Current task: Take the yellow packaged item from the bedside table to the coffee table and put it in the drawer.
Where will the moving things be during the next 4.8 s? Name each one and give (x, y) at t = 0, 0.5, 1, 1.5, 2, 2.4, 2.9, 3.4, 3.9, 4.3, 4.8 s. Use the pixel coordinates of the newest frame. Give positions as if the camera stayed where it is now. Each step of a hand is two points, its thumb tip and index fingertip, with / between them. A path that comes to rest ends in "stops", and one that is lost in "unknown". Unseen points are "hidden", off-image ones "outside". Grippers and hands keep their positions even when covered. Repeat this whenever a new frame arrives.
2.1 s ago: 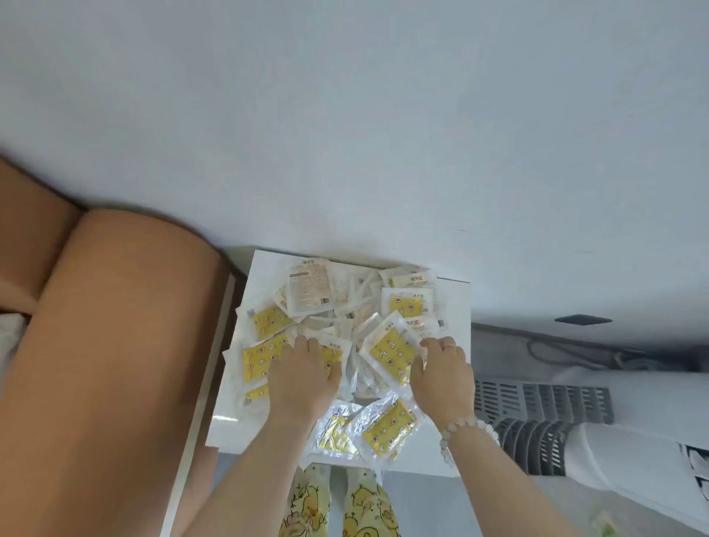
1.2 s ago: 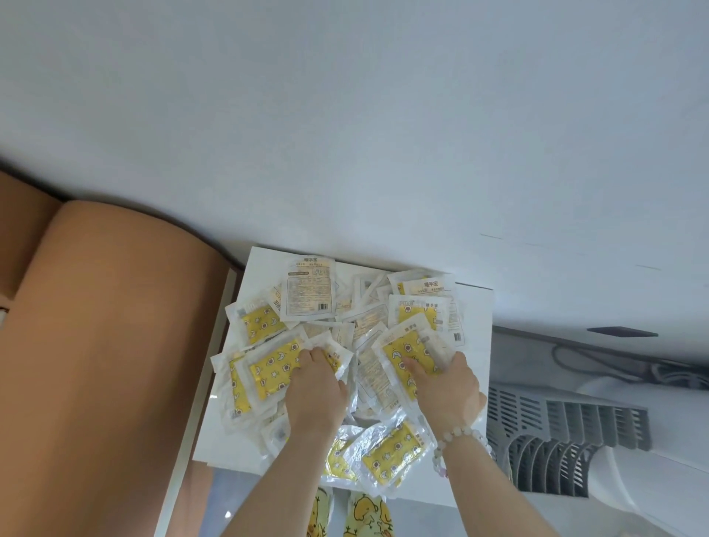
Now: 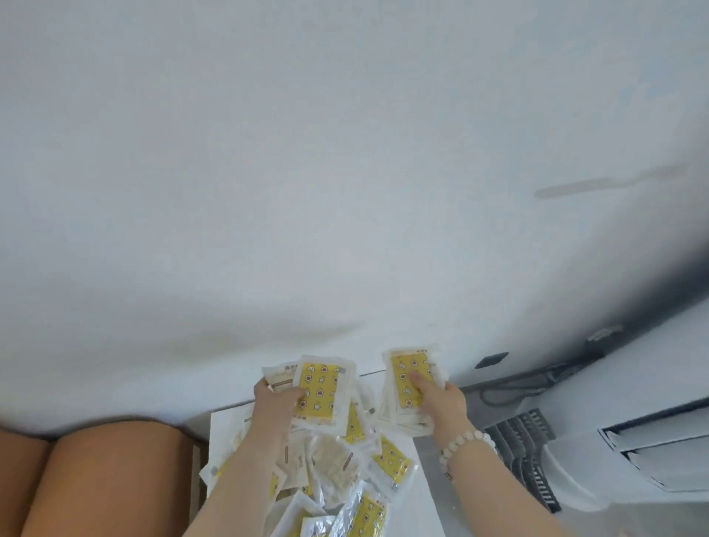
stack of yellow packets: (408, 382) (561, 491) outside hidden hidden hidden hidden hidden hidden hidden hidden
left hand: (306, 392)/(281, 375) (511, 444)/(497, 402) outside unknown
right hand: (407, 368)/(426, 383) (629, 525)/outside outside unknown

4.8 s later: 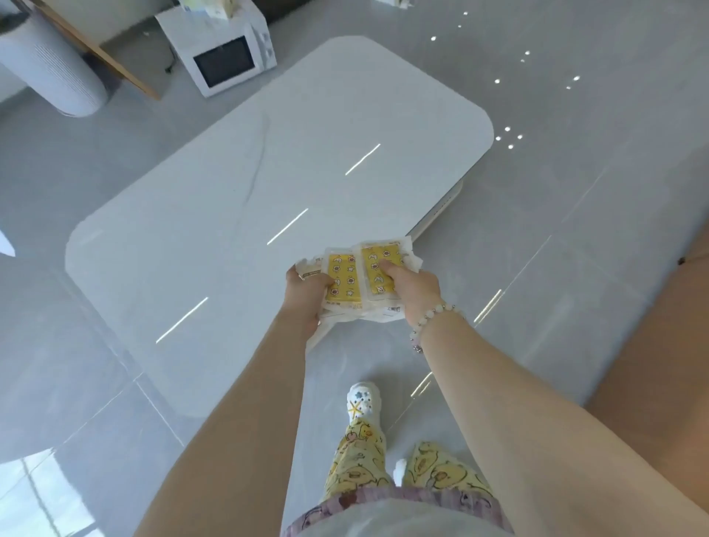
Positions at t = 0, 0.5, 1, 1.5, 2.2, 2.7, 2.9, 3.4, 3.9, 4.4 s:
stack of yellow packets: (360, 278) (355, 258) (339, 254) stops
white coffee table drawer: hidden hidden hidden hidden hidden (397, 284) (403, 297) (408, 304) (414, 311) (414, 311)
left hand: (330, 283)/(312, 265) (333, 258)/(316, 250) (325, 260)/(306, 259) (323, 266)/(311, 266) (360, 295)/(361, 303) (354, 295)/(353, 301) (358, 304)/(355, 300) unknown
right hand: (376, 259)/(391, 269) (355, 231)/(374, 245) (338, 236)/(349, 237) (340, 240)/(358, 225) (371, 298)/(373, 290) (386, 323)/(384, 304) (402, 334)/(403, 322) unknown

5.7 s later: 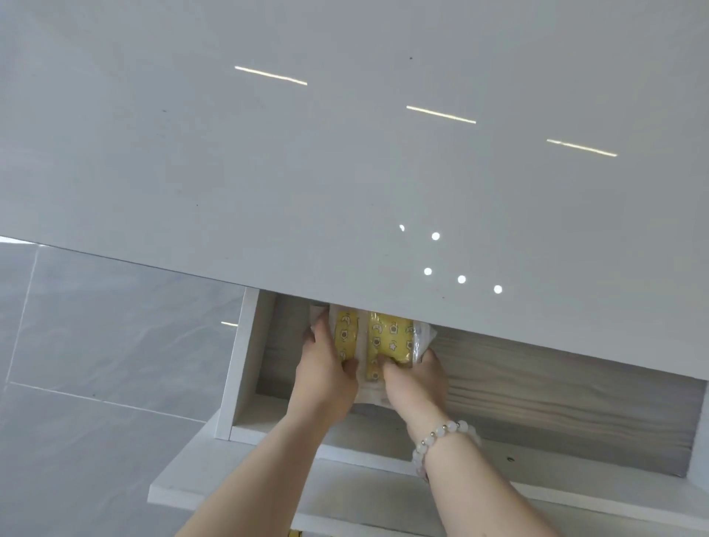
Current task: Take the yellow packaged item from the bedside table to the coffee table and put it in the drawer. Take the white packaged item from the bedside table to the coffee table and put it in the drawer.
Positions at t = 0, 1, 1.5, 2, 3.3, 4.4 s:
stack of yellow packets: (372, 345) (357, 350) stops

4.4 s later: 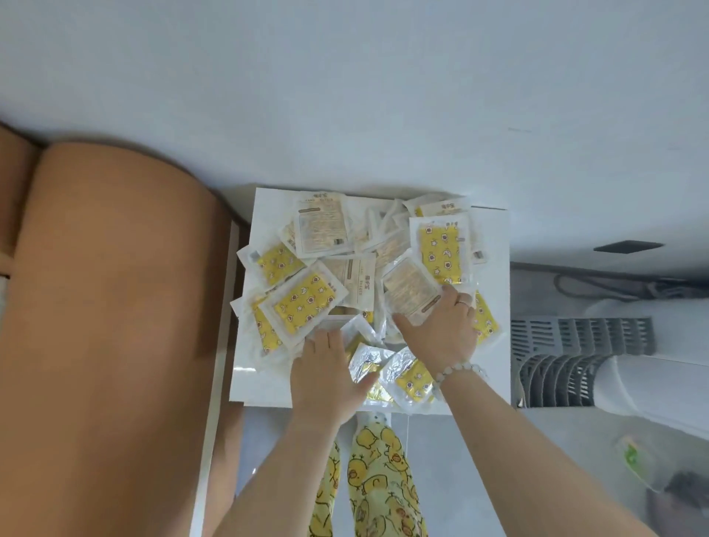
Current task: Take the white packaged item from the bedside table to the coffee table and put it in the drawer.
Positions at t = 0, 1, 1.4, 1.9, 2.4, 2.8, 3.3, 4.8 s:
bunch of shiny yellow packets: (369, 374) (368, 362) (377, 370) (443, 361) outside hidden hidden hidden
bunch of white packets: (413, 286) (440, 245) (460, 249) (592, 348) outside hidden hidden hidden
left hand: (376, 360)/(338, 327) (362, 355)/(362, 338) (363, 354)/(358, 332) (389, 312)/(381, 316) outside outside unknown
right hand: (397, 310)/(447, 286) (428, 257)/(467, 248) (440, 254)/(465, 264) (577, 352)/(580, 369) outside unknown

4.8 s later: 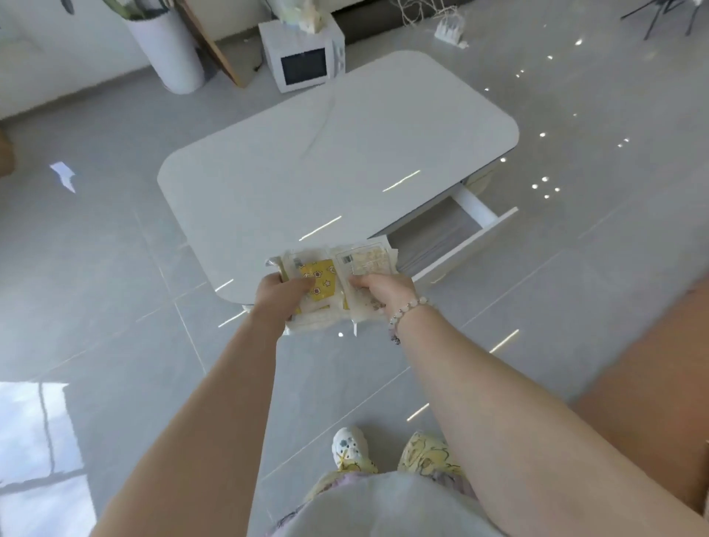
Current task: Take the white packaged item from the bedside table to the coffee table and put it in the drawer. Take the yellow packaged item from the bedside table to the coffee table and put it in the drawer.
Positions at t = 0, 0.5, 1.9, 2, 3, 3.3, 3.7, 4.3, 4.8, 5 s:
bunch of shiny yellow packets: (315, 283) (412, 203) (397, 258) (397, 259) (405, 240) (405, 240) hidden hidden hidden hidden
bunch of white packets: (367, 271) (440, 208) (411, 258) (411, 258) (424, 216) (424, 216) hidden hidden hidden hidden
left hand: (312, 280)/(310, 278) (391, 223)/(387, 223) (396, 268)/(395, 273) (394, 269)/(393, 274) (322, 115)/(315, 130) (248, 111)/(240, 138) (153, 332)/(144, 364) outside unknown
right hand: (348, 277)/(362, 286) (426, 218)/(433, 226) (412, 260)/(419, 256) (412, 261)/(418, 255) (352, 92)/(350, 95) (282, 76)/(280, 91) (156, 272)/(148, 282) outside unknown

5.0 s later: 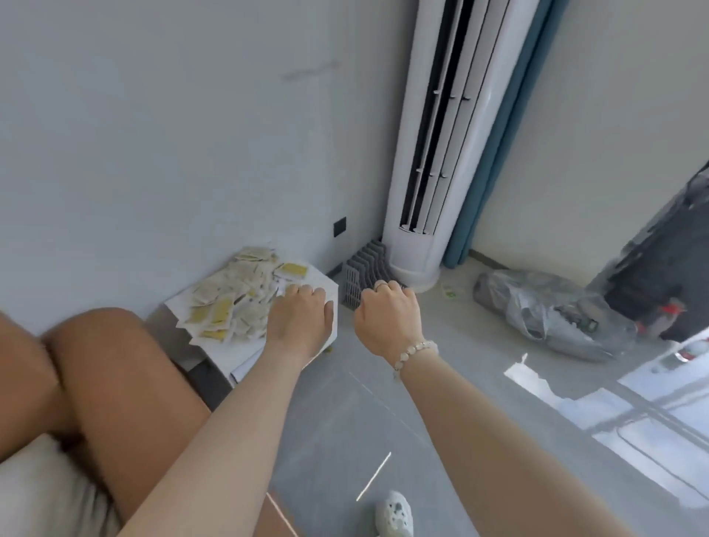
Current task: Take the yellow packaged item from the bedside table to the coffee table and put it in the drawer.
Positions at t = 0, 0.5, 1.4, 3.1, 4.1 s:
bunch of yellow patterned packets: (219, 316) (219, 316) (219, 316) (221, 320) (208, 242)
small bunch of yellow packets: (294, 298) (294, 298) (294, 298) (296, 303) (281, 225)
left hand: (327, 294)/(316, 298) (295, 240)/(285, 249) (243, 231)/(240, 244) (223, 317)/(223, 337) (216, 238)/(207, 260)
right hand: (363, 299)/(367, 305) (328, 235)/(332, 244) (276, 215)/(282, 223) (286, 303)/(301, 307) (269, 222)/(288, 231)

